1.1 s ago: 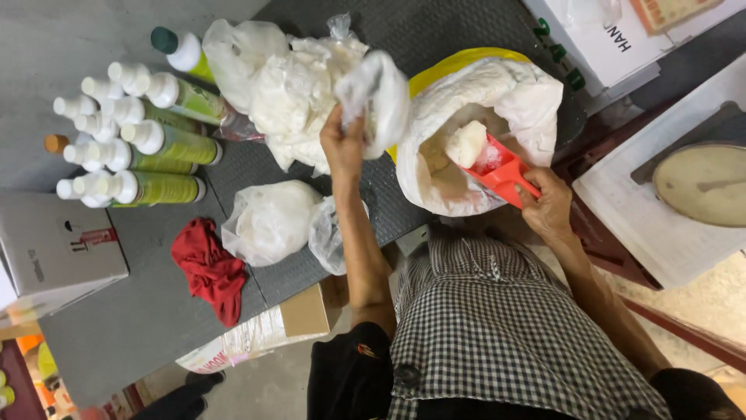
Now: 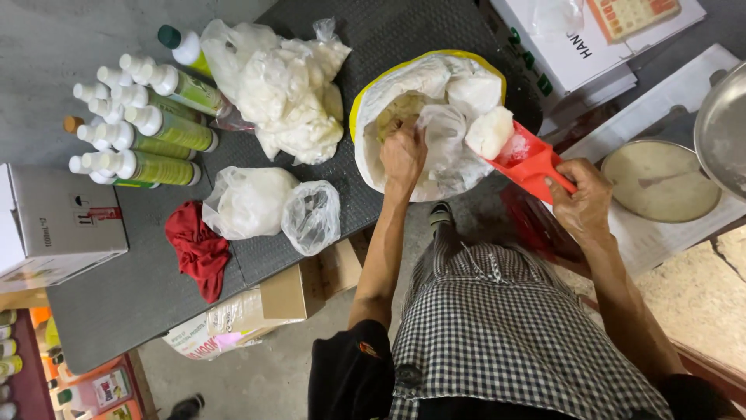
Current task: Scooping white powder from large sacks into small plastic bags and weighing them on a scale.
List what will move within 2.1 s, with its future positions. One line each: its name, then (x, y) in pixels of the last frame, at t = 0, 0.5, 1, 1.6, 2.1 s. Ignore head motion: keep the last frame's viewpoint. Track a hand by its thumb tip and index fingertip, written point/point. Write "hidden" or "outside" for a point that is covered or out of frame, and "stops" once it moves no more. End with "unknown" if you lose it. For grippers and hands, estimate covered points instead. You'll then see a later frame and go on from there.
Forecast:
red plastic scoop: (530, 162) (506, 172) (471, 178) (481, 162) (595, 151)
small clear plastic bag: (444, 142) (443, 154) (455, 126) (450, 121) (572, 90)
lump of white powder: (490, 132) (465, 140) (444, 154) (456, 114) (575, 72)
left hand: (423, 129)/(417, 117) (440, 117)/(442, 122) (450, 127)/(446, 111) (429, 159)/(422, 139) (547, 158)/(539, 145)
right hand: (549, 178)/(558, 174) (525, 189)/(533, 185) (490, 194)/(496, 188) (493, 175)/(502, 175) (606, 177)/(625, 181)

